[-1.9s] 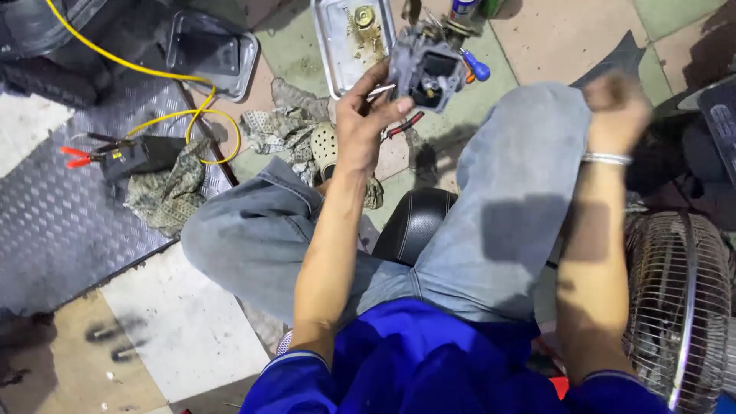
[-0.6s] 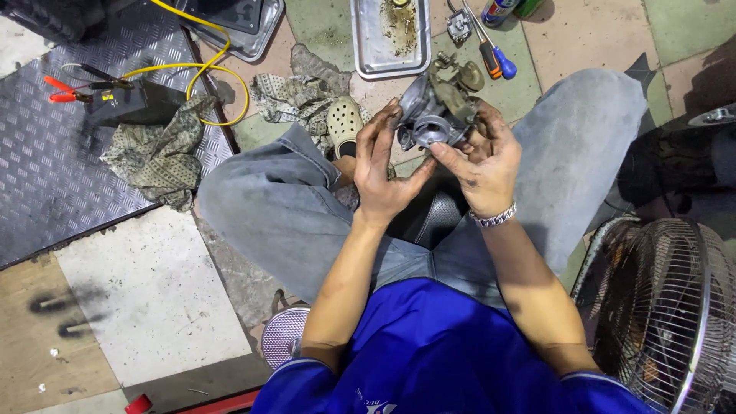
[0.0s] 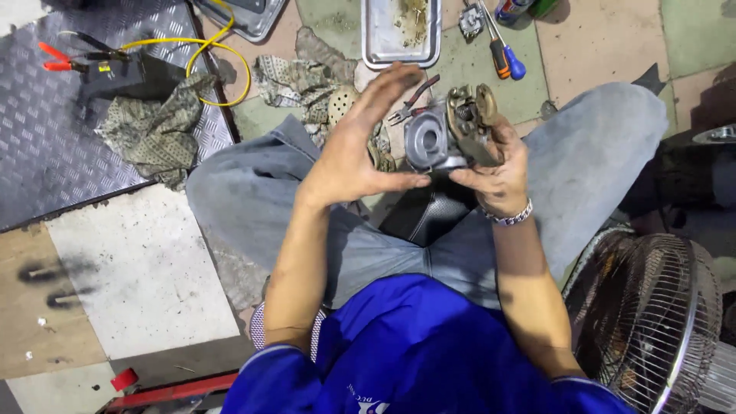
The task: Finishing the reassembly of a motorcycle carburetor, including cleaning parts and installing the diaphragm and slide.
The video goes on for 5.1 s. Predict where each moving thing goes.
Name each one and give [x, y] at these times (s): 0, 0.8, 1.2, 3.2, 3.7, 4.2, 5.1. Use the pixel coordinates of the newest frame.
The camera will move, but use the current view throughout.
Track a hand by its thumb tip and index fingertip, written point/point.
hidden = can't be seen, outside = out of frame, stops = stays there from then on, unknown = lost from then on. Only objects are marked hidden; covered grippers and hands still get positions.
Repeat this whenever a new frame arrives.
metal carburetor body: [449, 132] [439, 143] [397, 155] hidden hidden hidden hidden
left hand: [425, 185]/[412, 80] [428, 188]/[401, 132] [389, 204]/[363, 147] unknown
right hand: [453, 179]/[478, 118] [461, 179]/[468, 136] [423, 199]/[433, 137] outside unknown

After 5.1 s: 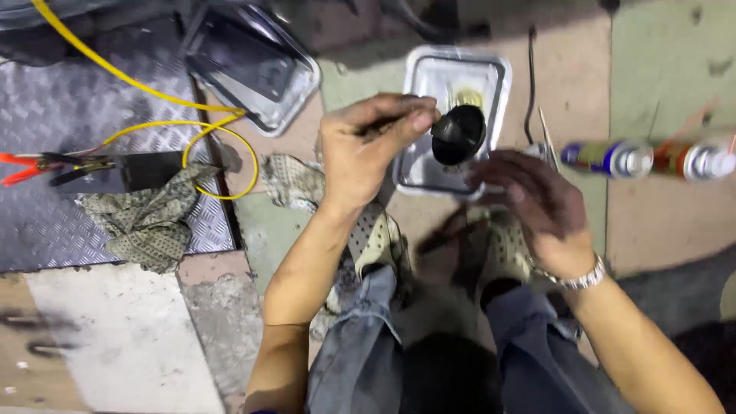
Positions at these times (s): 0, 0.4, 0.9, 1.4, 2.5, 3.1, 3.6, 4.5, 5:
black rubber diaphragm with slide and needle: [457, 133] [501, 167] [510, 182] [505, 184] [499, 200] [506, 203] [480, 202] [473, 186] [491, 186]
blue spray can with red straw: [606, 159] [606, 159] [606, 159] [606, 159] [606, 159] [606, 159] [606, 159] [598, 162] [649, 201]
left hand: [424, 120]/[421, 104] [475, 168]/[472, 152] [491, 197]/[493, 174] [486, 197]/[494, 176] [494, 214]/[493, 177] [492, 219]/[494, 179] [486, 210]/[486, 186] [467, 205]/[471, 179] [483, 206]/[486, 181]
right hand: [505, 194]/[497, 159] [512, 190]/[510, 174] [519, 191]/[520, 185] [518, 196]/[512, 188] [510, 209]/[515, 208] [516, 207]/[510, 206] [489, 208]/[483, 206] [556, 160]/[629, 163] [612, 220]/[717, 206]

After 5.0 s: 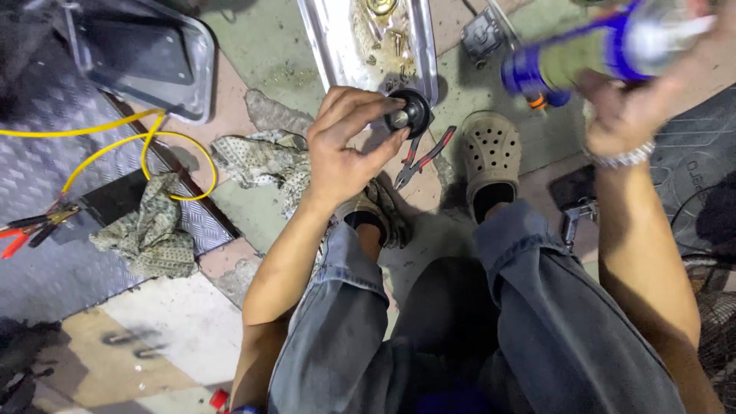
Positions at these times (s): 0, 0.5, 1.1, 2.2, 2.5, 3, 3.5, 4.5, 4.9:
black rubber diaphragm with slide and needle: [405, 114] [333, 240] [340, 133] [369, 96] [369, 96] [370, 97] [374, 99] [366, 96] [364, 111]
blue spray can with red straw: [598, 53] [723, 324] [480, 206] [424, 156] [424, 156] [427, 148] [425, 149] [430, 146] [434, 154]
left hand: [406, 139]/[396, 112] [325, 250]/[298, 239] [347, 142]/[336, 127] [373, 109]/[360, 97] [374, 110]/[361, 99] [375, 112]/[363, 100] [376, 114]/[368, 100] [359, 110]/[360, 105] [360, 125]/[356, 103]
right hand: [588, 82]/[698, 18] [655, 242]/outside [472, 197]/[508, 138] [418, 179]/[416, 136] [420, 179]/[417, 134] [424, 174]/[422, 126] [420, 178]/[417, 130] [423, 173]/[424, 127] [428, 188]/[423, 140]

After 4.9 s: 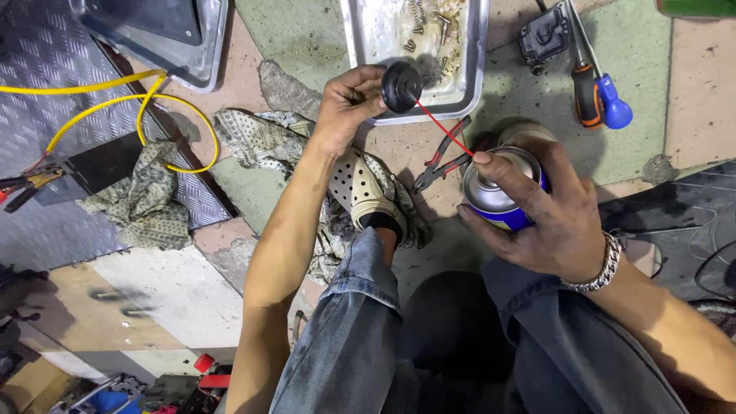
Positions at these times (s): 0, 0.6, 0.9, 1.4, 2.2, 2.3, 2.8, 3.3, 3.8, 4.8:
black rubber diaphragm with slide and needle: [400, 87] [409, 98] [405, 100] [399, 103] [410, 94] [412, 95] [415, 95] [408, 94] [397, 87] [460, 140]
blue spray can with red straw: [505, 190] [505, 191] [512, 184] [501, 191] [510, 193] [510, 192] [511, 188] [643, 159] [693, 126] [690, 127]
left hand: [392, 106]/[391, 75] [396, 111]/[393, 83] [393, 114]/[390, 86] [388, 117]/[387, 87] [410, 112]/[404, 92] [410, 113]/[404, 93] [412, 116]/[406, 95] [401, 113]/[391, 92] [389, 106]/[376, 82] [452, 157]/[451, 135]
right hand: [469, 208]/[481, 153] [469, 210]/[477, 154] [473, 205]/[491, 148] [467, 212]/[476, 156] [475, 211]/[486, 157] [476, 210]/[488, 156] [478, 206]/[486, 153] [611, 167]/[687, 133] [697, 133]/[697, 149] [485, 144]/[474, 146]

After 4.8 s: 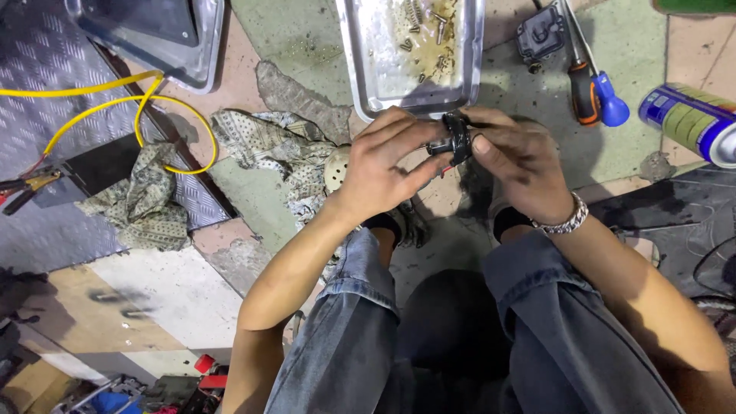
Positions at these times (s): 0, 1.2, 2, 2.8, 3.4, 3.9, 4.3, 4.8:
black rubber diaphragm with slide and needle: [453, 139] [454, 141] [469, 140] [462, 144] [462, 142] [454, 142] [471, 133] [472, 144]
left hand: [445, 156]/[444, 134] [442, 148]/[438, 132] [450, 167]/[456, 155] [453, 164]/[449, 142] [454, 160]/[448, 136] [440, 141]/[444, 132] [452, 161]/[459, 145] [451, 170]/[454, 143]
right hand: [478, 144]/[468, 146] [443, 165]/[457, 128] [470, 157]/[471, 140] [461, 159]/[471, 143] [465, 161]/[474, 125] [450, 169]/[461, 152] [468, 147]/[468, 140] [486, 144]/[471, 139]

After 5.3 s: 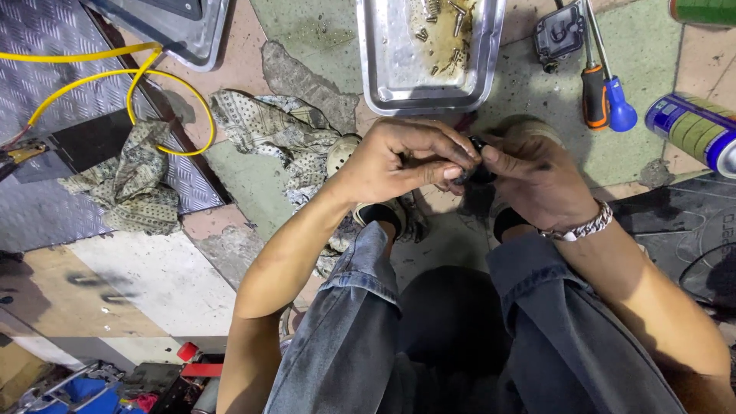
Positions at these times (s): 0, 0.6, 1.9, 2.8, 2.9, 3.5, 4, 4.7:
black rubber diaphragm with slide and needle: [477, 160] [489, 140] [462, 167] [471, 142] [474, 137] [471, 146] [476, 154] [479, 164]
left hand: [454, 176]/[465, 166] [454, 160]/[465, 139] [450, 160]/[460, 155] [468, 160]/[465, 142] [466, 157]/[466, 138] [472, 165]/[460, 128] [450, 157]/[452, 129] [452, 166]/[456, 136]
right hand: [492, 153]/[481, 155] [503, 145]/[493, 127] [461, 177]/[463, 172] [481, 150]/[470, 151] [481, 152]/[468, 138] [492, 146]/[478, 145] [508, 144]/[489, 159] [507, 142]/[497, 149]

